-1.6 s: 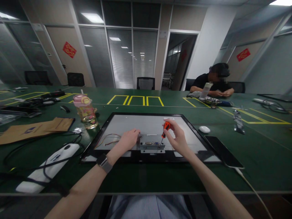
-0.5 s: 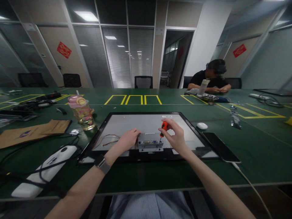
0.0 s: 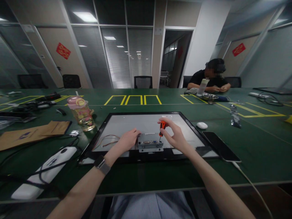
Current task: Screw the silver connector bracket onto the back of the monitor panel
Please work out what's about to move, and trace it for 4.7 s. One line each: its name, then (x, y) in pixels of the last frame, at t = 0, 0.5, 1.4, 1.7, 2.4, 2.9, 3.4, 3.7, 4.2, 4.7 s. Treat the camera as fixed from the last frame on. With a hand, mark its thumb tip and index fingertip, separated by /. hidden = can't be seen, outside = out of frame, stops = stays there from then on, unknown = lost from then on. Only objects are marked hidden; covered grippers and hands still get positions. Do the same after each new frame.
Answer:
left hand: (137, 136)/(141, 135) (136, 135)/(140, 135) (135, 140)/(137, 141) (137, 138)/(138, 141) (138, 133)/(141, 136) stops
right hand: (161, 129)/(159, 121) (163, 128)/(161, 120) (164, 127)/(161, 118) (161, 131)/(159, 124) (169, 125)/(165, 119) (162, 128)/(155, 122) (169, 128)/(165, 126) (172, 125)/(165, 123) (171, 126)/(165, 123) (170, 128)/(166, 125)

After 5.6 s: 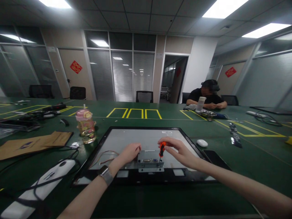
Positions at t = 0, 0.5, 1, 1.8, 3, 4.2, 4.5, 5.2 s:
left hand: (138, 148)/(141, 152) (138, 149)/(141, 152) (139, 148)/(141, 152) (138, 148)/(141, 152) (138, 148)/(140, 152) (142, 169)/(146, 151) stops
right hand: (164, 147)/(157, 144) (160, 144)/(155, 144) (167, 139)/(164, 136) (163, 143)/(161, 138) (166, 140)/(163, 138) (164, 141)/(162, 137) (167, 140)/(162, 135) (167, 140)/(162, 136)

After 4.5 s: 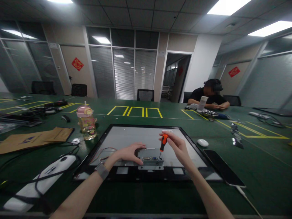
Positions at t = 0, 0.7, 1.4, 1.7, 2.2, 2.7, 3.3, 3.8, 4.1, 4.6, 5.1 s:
right hand: (167, 139)/(162, 133) (167, 138)/(162, 135) (165, 141)/(163, 137) (167, 140)/(162, 135) (166, 140)/(162, 134) (168, 138)/(162, 134) (165, 141)/(162, 137) (166, 140)/(164, 139) (169, 139)/(163, 138) (168, 140)/(163, 142) (167, 139)/(163, 139)

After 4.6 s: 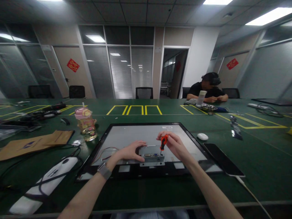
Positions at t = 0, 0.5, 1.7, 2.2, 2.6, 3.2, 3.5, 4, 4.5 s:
right hand: (168, 136)/(163, 138) (167, 136)/(163, 135) (165, 137)/(162, 135) (169, 135)/(165, 134) (169, 134)/(164, 133) (168, 134)/(164, 133) (169, 134)/(164, 132) (168, 135)/(165, 133) (169, 136)/(166, 134)

